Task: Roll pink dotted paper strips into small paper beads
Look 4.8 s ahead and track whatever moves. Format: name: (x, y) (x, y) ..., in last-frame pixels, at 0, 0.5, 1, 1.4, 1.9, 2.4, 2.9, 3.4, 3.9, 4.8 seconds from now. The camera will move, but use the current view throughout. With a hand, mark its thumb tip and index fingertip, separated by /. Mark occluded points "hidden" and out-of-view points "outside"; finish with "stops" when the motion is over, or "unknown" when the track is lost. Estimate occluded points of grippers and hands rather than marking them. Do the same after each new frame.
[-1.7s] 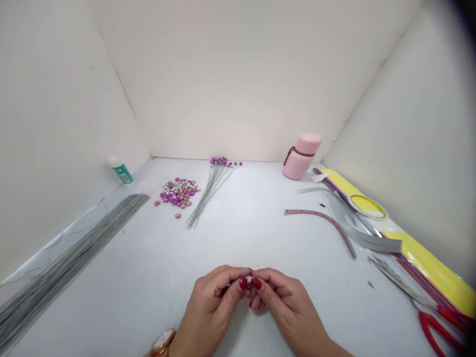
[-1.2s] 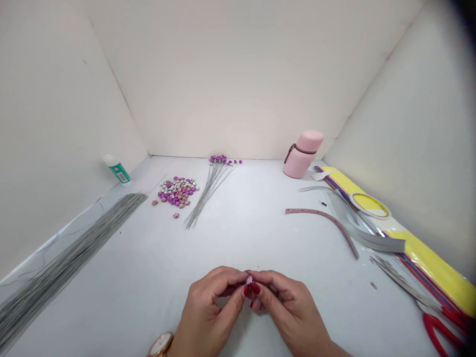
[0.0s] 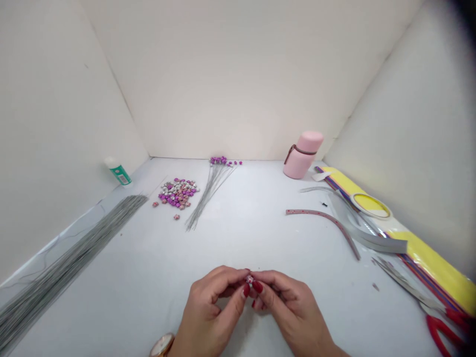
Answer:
small pink dotted paper bead: (250, 281) (249, 285) (251, 281) (250, 282) (250, 279) (250, 278) (251, 283) (250, 282) (254, 286) (249, 291)
left hand: (244, 286)/(255, 276) (244, 291)/(253, 297) (247, 284)/(255, 279) (247, 289)/(258, 286) (245, 285)/(255, 285) (248, 288)/(255, 283) (246, 290)/(253, 294) (245, 289)/(252, 293) (247, 292)/(259, 291) (243, 297)/(254, 303)
right hand: (255, 282)/(244, 277) (258, 295)/(242, 286) (256, 282)/(245, 279) (256, 286)/(243, 285) (257, 285)/(244, 276) (256, 284)/(246, 276) (256, 287)/(245, 289) (259, 292)/(247, 285) (265, 292)/(247, 283) (263, 297)/(244, 290)

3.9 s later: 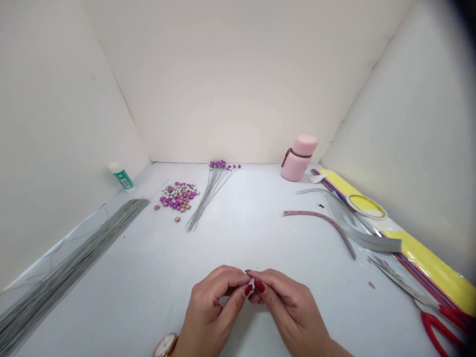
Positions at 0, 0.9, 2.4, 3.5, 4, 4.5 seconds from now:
left hand: (245, 289)/(256, 286) (241, 294)/(252, 299) (242, 286)/(251, 289) unknown

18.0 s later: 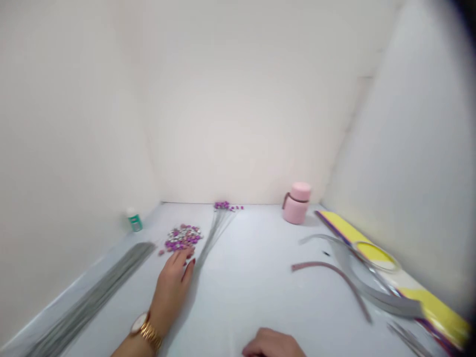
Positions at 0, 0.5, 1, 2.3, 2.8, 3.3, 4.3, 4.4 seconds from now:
bundle of pink dotted paper strips: (339, 272) (339, 272) (322, 277) (295, 311) (318, 289) (327, 281) (342, 268) (342, 268)
single pink dotted paper strip: hidden hidden hidden (249, 347) (233, 326) (219, 309) (286, 283) (287, 296)

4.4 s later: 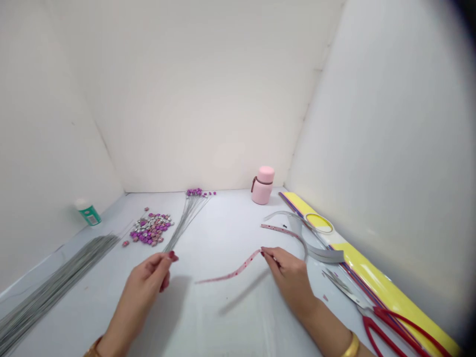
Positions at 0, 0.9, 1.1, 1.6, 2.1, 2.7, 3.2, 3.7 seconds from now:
single pink dotted paper strip: (247, 263) (226, 280) (229, 285) (229, 293) (223, 297) (227, 320) (231, 319) (229, 286)
left hand: (177, 259)/(179, 269) (213, 295)/(221, 297) (216, 297)/(224, 298) (228, 297)/(233, 307) (225, 289)/(226, 304) (225, 287)/(220, 307) (224, 291)/(223, 307) (209, 278)/(212, 289)
right hand: (267, 254)/(261, 254) (240, 281)/(234, 282) (232, 280)/(232, 286) (229, 291)/(233, 287) (225, 298)/(226, 301) (222, 302)/(225, 315) (227, 291)/(228, 313) (248, 286)/(243, 290)

